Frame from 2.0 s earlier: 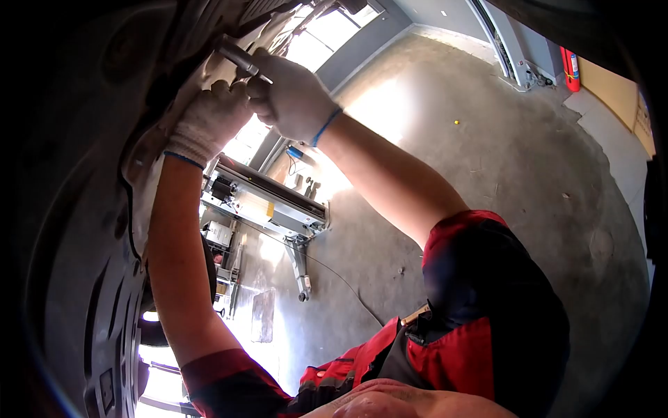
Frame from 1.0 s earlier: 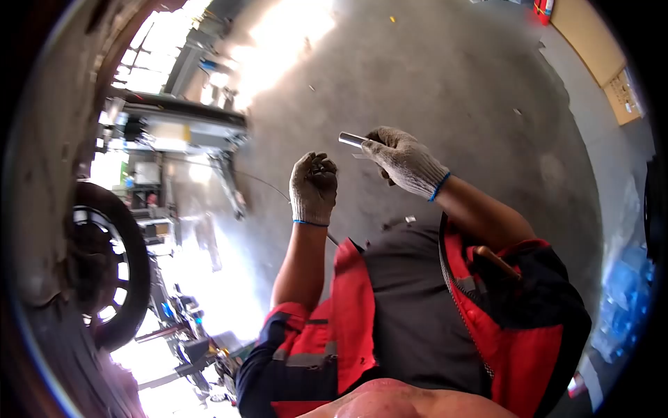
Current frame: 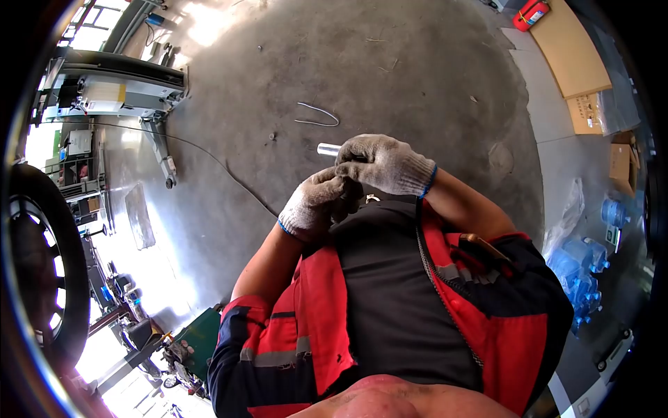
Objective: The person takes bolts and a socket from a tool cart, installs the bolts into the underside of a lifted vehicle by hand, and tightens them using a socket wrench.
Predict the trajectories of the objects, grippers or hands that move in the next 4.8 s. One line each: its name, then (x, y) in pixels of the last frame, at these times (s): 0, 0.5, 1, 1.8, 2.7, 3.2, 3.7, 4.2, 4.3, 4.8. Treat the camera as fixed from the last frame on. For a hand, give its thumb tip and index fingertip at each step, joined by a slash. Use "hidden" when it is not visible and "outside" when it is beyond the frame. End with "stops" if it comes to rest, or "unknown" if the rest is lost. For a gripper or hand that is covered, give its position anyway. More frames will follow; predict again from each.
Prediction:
chrome deep socket with adapter: (330, 149) (343, 155) (345, 147) hidden hidden hidden hidden hidden hidden hidden
dark bolt with washer: hidden (318, 150) (306, 27) hidden hidden hidden hidden hidden hidden hidden
left hand: (339, 174)/(353, 187) (293, 138)/(318, 135) (304, 137)/(329, 128) (306, 150)/(322, 139) outside unknown
right hand: (343, 172)/(341, 168) (369, 173)/(356, 152) (360, 164)/(356, 133) unknown

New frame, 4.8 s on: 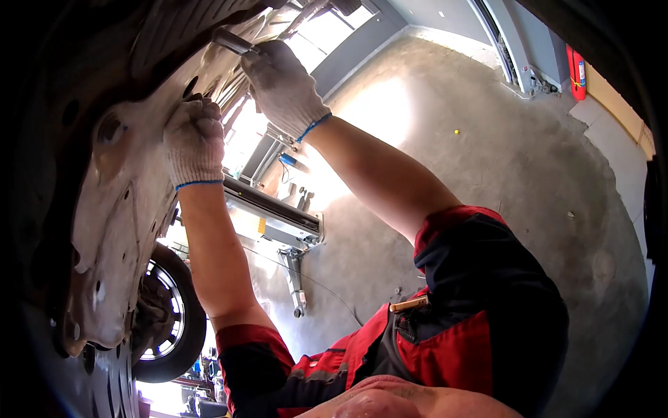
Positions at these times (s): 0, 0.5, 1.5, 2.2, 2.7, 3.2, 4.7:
chrome deep socket with adapter: (233, 42) (233, 45) (231, 46) (404, 222) (395, 248) (370, 266) (329, 280)
handful of dark bolts: hidden hidden hidden (392, 247) (386, 259) (374, 288) hidden
left hand: (198, 102)/(194, 105) (198, 102)/(195, 103) (209, 108)/(211, 102) (381, 245)/(393, 238) (383, 260)/(386, 249) (375, 286)/(375, 278) (306, 282)/(313, 283)
right hand: (251, 55)/(250, 69) (252, 52)/(249, 67) (249, 48)/(242, 62) (411, 221)/(411, 227) (402, 242)/(398, 241) (386, 270)/(377, 273) (335, 283)/(343, 283)

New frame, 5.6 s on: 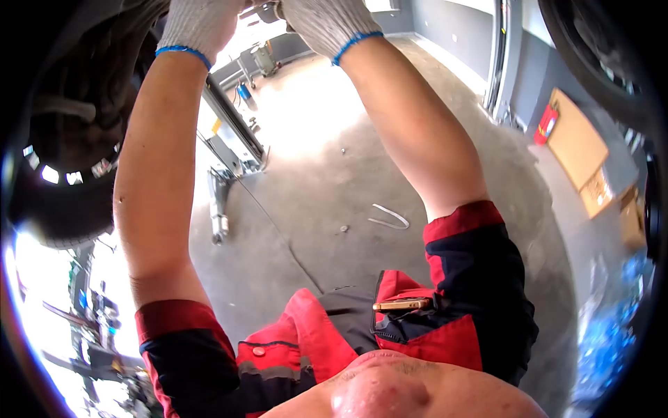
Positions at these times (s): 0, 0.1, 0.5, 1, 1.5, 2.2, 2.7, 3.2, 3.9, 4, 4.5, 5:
chrome deep socket with adapter: (311, 55) (303, 37) outside outside outside outside outside outside outside outside (317, 155) (319, 195)
handful of dark bolts: hidden hidden hidden hidden hidden hidden hidden hidden hidden hidden (302, 179) (298, 209)
left hand: outside outside outside outside outside outside outside outside outside outside (303, 152)/(304, 165) (302, 202)/(311, 195)
right hand: outside outside outside outside outside outside outside outside outside outside (324, 162)/(324, 168) (328, 201)/(329, 206)

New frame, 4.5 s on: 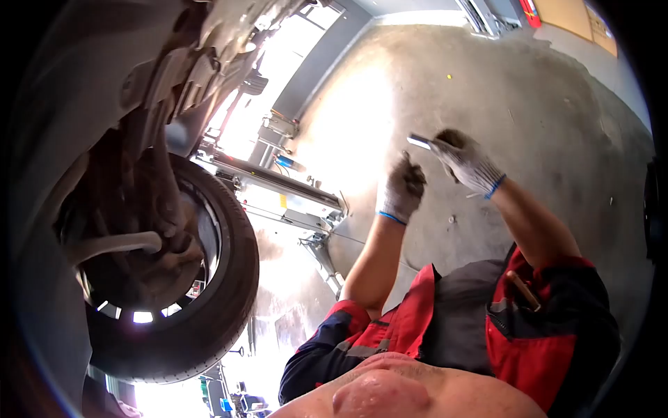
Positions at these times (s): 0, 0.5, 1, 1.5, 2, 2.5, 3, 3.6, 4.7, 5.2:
chrome deep socket with adapter: (420, 141) (443, 180) (437, 204) (323, 158) (228, 64) (227, 56) (225, 59) (217, 65) hidden hidden
handful of dark bolts: (413, 178) (427, 209) (417, 225) (319, 173) hidden hidden hidden hidden hidden hidden
left hand: (398, 153)/(407, 165) (427, 199)/(430, 189) (417, 210)/(422, 203) (290, 147)/(311, 150) (216, 55)/(222, 58) (213, 47)/(217, 52) (206, 46)/(214, 44) (200, 50)/(215, 51) (201, 48)/(212, 40) unknown
right hand: (431, 143)/(433, 150) (454, 179)/(457, 185) (447, 198)/(445, 197) (339, 166)/(340, 152) (232, 78)/(244, 75) (226, 70)/(234, 61) (233, 72)/(245, 72) (227, 74)/(240, 70) (217, 72)/(219, 71) unknown

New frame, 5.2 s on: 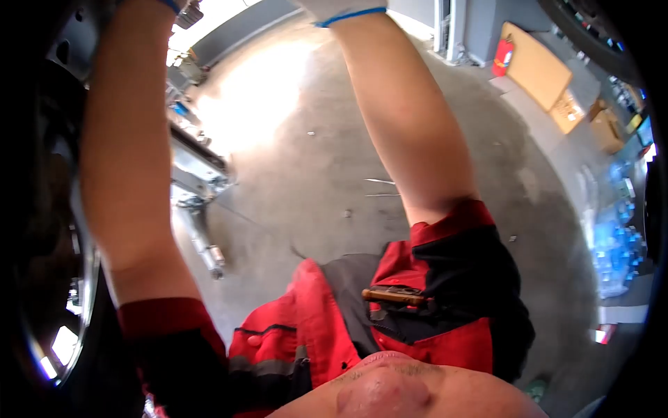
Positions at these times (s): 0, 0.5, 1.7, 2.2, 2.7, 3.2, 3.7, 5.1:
chrome deep socket with adapter: hidden (293, 70) (261, 98) hidden hidden hidden hidden hidden
handful of dark bolts: hidden (258, 53) (254, 104) hidden hidden hidden hidden hidden

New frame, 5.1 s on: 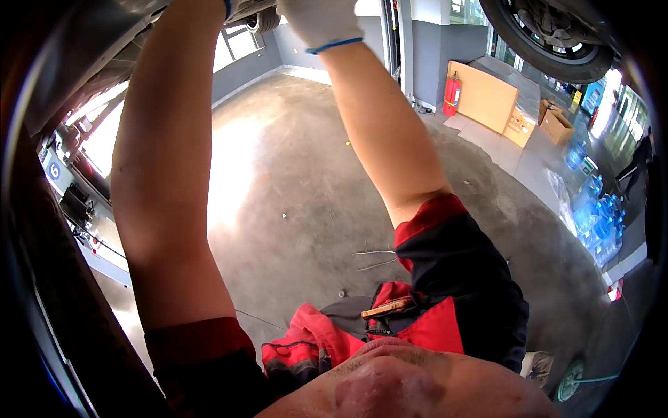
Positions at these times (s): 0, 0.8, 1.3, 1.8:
chrome deep socket with adapter: hidden (323, 215) (332, 252) (334, 240)
left hand: outside (304, 218)/(310, 221) (329, 254)/(325, 253) (327, 233)/(336, 234)
right hand: outside (330, 214)/(331, 218) (341, 247)/(342, 248) (341, 236)/(342, 240)

